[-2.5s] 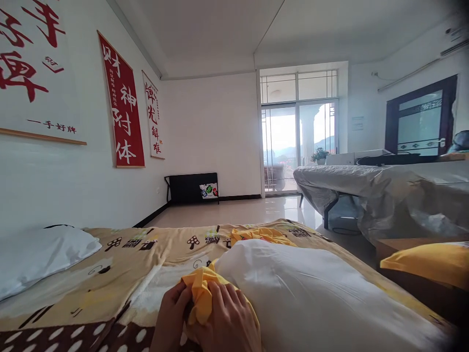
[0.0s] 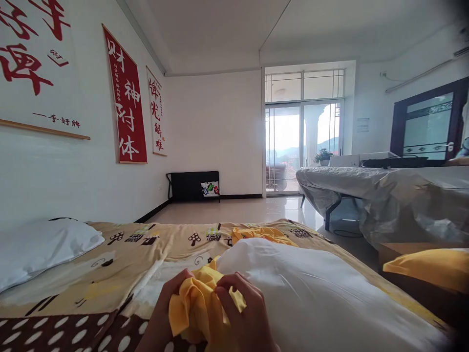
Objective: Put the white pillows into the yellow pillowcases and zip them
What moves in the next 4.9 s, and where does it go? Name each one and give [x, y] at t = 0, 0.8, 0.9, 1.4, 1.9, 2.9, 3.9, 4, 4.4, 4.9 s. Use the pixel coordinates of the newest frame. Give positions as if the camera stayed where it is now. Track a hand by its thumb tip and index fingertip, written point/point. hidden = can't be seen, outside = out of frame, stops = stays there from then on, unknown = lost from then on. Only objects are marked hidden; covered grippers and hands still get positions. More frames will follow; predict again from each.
yellow pillowcase: [202, 305] [199, 287] [200, 289] [200, 307] [199, 318] [213, 318] [210, 307] [217, 313] [211, 309] [219, 301]
left hand: [196, 288]/[193, 295] [171, 275]/[173, 268] [173, 275]/[173, 267] [163, 274]/[162, 275] [192, 310]/[184, 315] [210, 294]/[211, 287] [188, 284]/[186, 293] [196, 290]/[194, 301] [206, 299]/[208, 294] [213, 302]/[216, 301]
right hand: [216, 290]/[216, 298] [237, 276]/[227, 278] [239, 273]/[229, 274] [240, 280]/[241, 296] [212, 312]/[209, 308] [215, 292]/[217, 298] [221, 302]/[218, 315] [229, 282]/[221, 289] [213, 299]/[214, 304] [219, 287]/[221, 292]

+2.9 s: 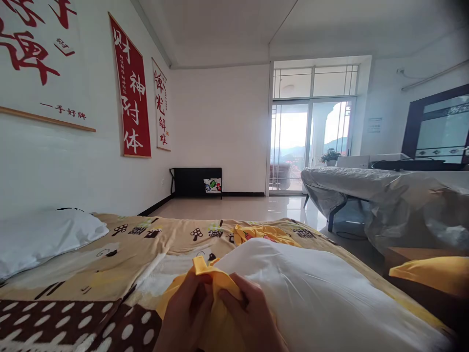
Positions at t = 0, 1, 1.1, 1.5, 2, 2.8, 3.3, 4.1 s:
yellow pillowcase: [216, 313] [213, 303] [221, 308] [214, 304] [222, 297] [220, 297] [205, 307] [206, 306]
left hand: [214, 290]/[214, 283] [191, 279]/[190, 288] [199, 284]/[197, 295] [209, 294]/[211, 289] [216, 297]/[219, 297] [216, 297]/[219, 285] [202, 298]/[200, 291] [154, 268]/[156, 266]
right hand: [219, 288]/[220, 293] [225, 298]/[221, 311] [233, 279]/[224, 285] [216, 294]/[217, 300] [223, 283]/[224, 288] [228, 282]/[229, 285] [217, 304]/[210, 289] [278, 329]/[278, 343]

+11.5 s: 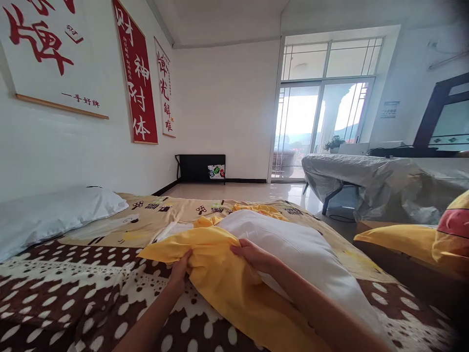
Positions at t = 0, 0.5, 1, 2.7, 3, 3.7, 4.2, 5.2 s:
yellow pillowcase: [224, 274] [225, 272] [219, 276] [197, 266] [194, 271] [193, 252] [192, 237] [178, 236]
white pillow: [300, 254] [300, 254] [300, 254] [268, 253] [279, 251] [284, 244] [287, 247] [259, 220]
left hand: [193, 249]/[189, 248] [189, 265]/[188, 266] [187, 299]/[177, 321] [169, 252]/[159, 264] [169, 247]/[161, 259] unknown
right hand: [227, 246]/[229, 253] [243, 249]/[250, 248] [246, 253]/[250, 258] [243, 237]/[243, 234] [249, 221]/[248, 220] [258, 251]/[249, 247] [250, 269]/[240, 261] [209, 245]/[209, 232]

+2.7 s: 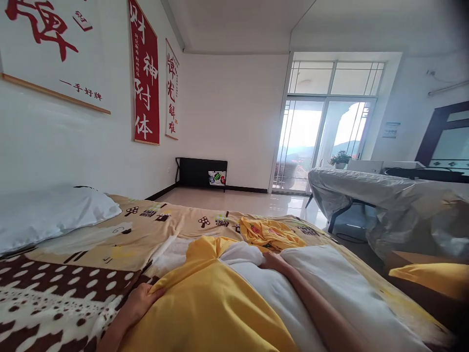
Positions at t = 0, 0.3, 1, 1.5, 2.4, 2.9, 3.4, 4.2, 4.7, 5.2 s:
yellow pillowcase: [205, 308] [203, 320] [206, 298] [208, 279] [182, 265] [195, 271] [194, 277] [226, 254] [231, 267] [221, 277]
white pillow: [304, 298] [324, 302] [352, 307] [355, 311] [303, 260] [327, 267] [349, 284] stops
right hand: [260, 265]/[260, 261] [272, 249]/[269, 245] [313, 314]/[294, 303] [302, 344]/[282, 325] [221, 278]/[222, 260] [234, 268]/[225, 265] [260, 274]/[250, 286] [276, 200]/[275, 211] [270, 217]/[274, 228] [223, 252]/[221, 223]

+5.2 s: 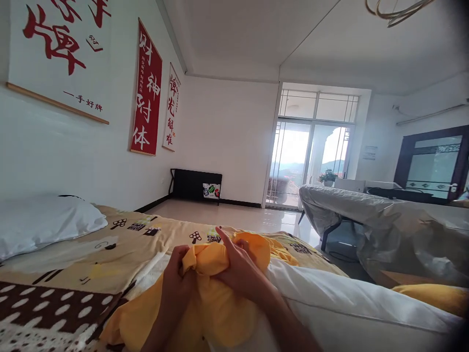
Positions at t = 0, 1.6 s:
yellow pillowcase: [209, 298] [221, 289]
right hand: [212, 271]/[212, 238] [234, 286]/[228, 288]

